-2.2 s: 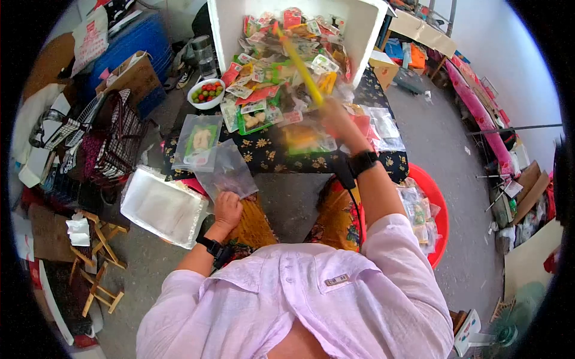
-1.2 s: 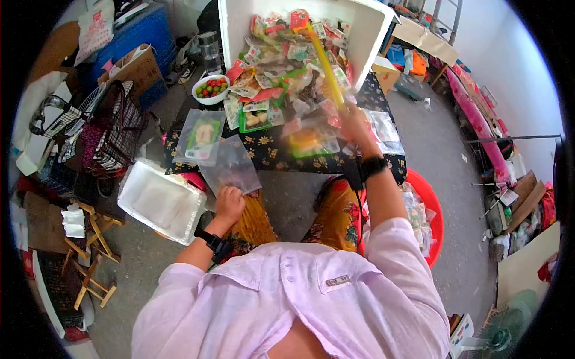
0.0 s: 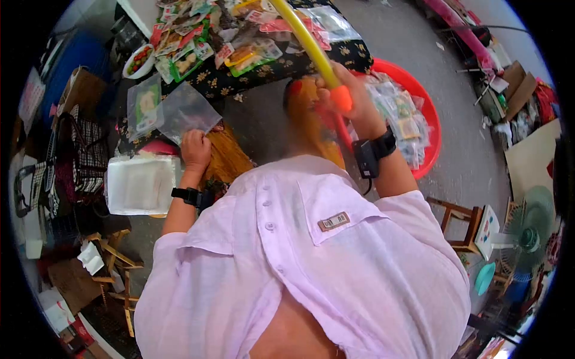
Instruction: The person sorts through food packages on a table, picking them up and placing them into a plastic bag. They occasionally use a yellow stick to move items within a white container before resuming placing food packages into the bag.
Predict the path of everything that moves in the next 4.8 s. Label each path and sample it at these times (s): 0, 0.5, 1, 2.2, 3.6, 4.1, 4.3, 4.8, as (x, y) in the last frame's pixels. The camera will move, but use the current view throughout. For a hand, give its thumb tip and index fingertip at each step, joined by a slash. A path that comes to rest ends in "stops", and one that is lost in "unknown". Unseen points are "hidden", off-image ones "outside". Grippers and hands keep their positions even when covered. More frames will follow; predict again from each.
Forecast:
yellow stick with orange ends: (299, 30) (357, 28) (361, 22) outside stops
clear plastic bag: (187, 114) (181, 118) (186, 109) (191, 105) (179, 76) (180, 83) (177, 79) (177, 93)
dark food packet with white label: hidden hidden hidden (212, 24) (212, 24) (212, 24) (212, 24) (209, 63)
left hand: (204, 137)/(201, 136) (200, 141)/(198, 141) (203, 136)/(200, 137) (211, 133)/(208, 130) (193, 82)/(189, 84) (191, 81)/(191, 83) (179, 82)/(177, 85) (198, 87)/(194, 86)
right hand: (341, 66)/(323, 64) (393, 97)/(380, 86) (397, 89)/(391, 81) (258, 24)/(260, 23) (209, 61)/(211, 55) (195, 75)/(195, 79) (197, 79)/(200, 81) (212, 42)/(219, 34)

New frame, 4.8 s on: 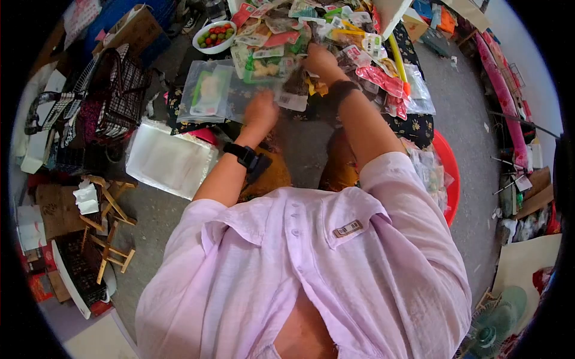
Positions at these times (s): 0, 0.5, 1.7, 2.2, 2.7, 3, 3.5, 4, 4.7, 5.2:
clear plastic bag: (251, 97) (251, 96) (258, 98) (259, 91) (261, 91) (261, 88) (260, 91) stops
dark food packet with white label: (296, 83) (311, 88) (279, 101) (263, 88) (264, 86) (264, 85) (261, 87) (262, 89) (266, 90) (259, 89)
dark food packet with red and white label: (337, 64) (337, 64) (337, 64) (337, 64) (337, 64) (337, 64) (333, 64) (345, 78) (312, 105) (282, 100)
left hand: (274, 102)/(270, 98) (272, 100)/(269, 99) (287, 102)/(288, 100) (285, 103)/(283, 98) (284, 108)/(281, 102) (283, 108)/(281, 103) (283, 111)/(281, 108) (280, 109)/(277, 110) (296, 107)/(292, 106) (294, 106)/(290, 105)
right hand: (304, 59)/(313, 53) (334, 71)/(334, 72) (308, 110)/(306, 113) (287, 105)/(285, 101) (334, 75)/(336, 71) (322, 69)/(325, 68) (312, 69)/(313, 64) (383, 82)/(380, 82) (338, 113)/(336, 110) (304, 118)/(309, 110)

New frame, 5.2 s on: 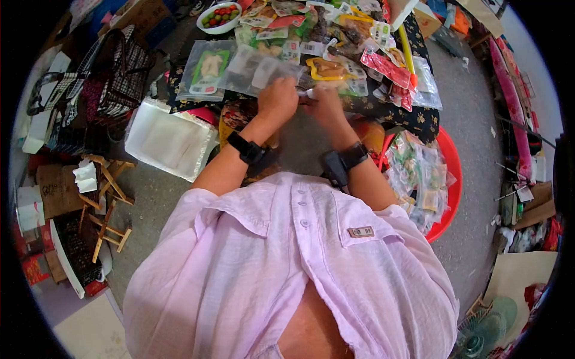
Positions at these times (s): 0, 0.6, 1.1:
dark food packet with red and white label: (282, 81) (263, 77) (257, 80)
left hand: (293, 87)/(290, 86) (294, 92)/(291, 90) (291, 109)/(285, 92)
right hand: (304, 100)/(310, 94) (290, 94)/(288, 95) (287, 98)/(284, 95)

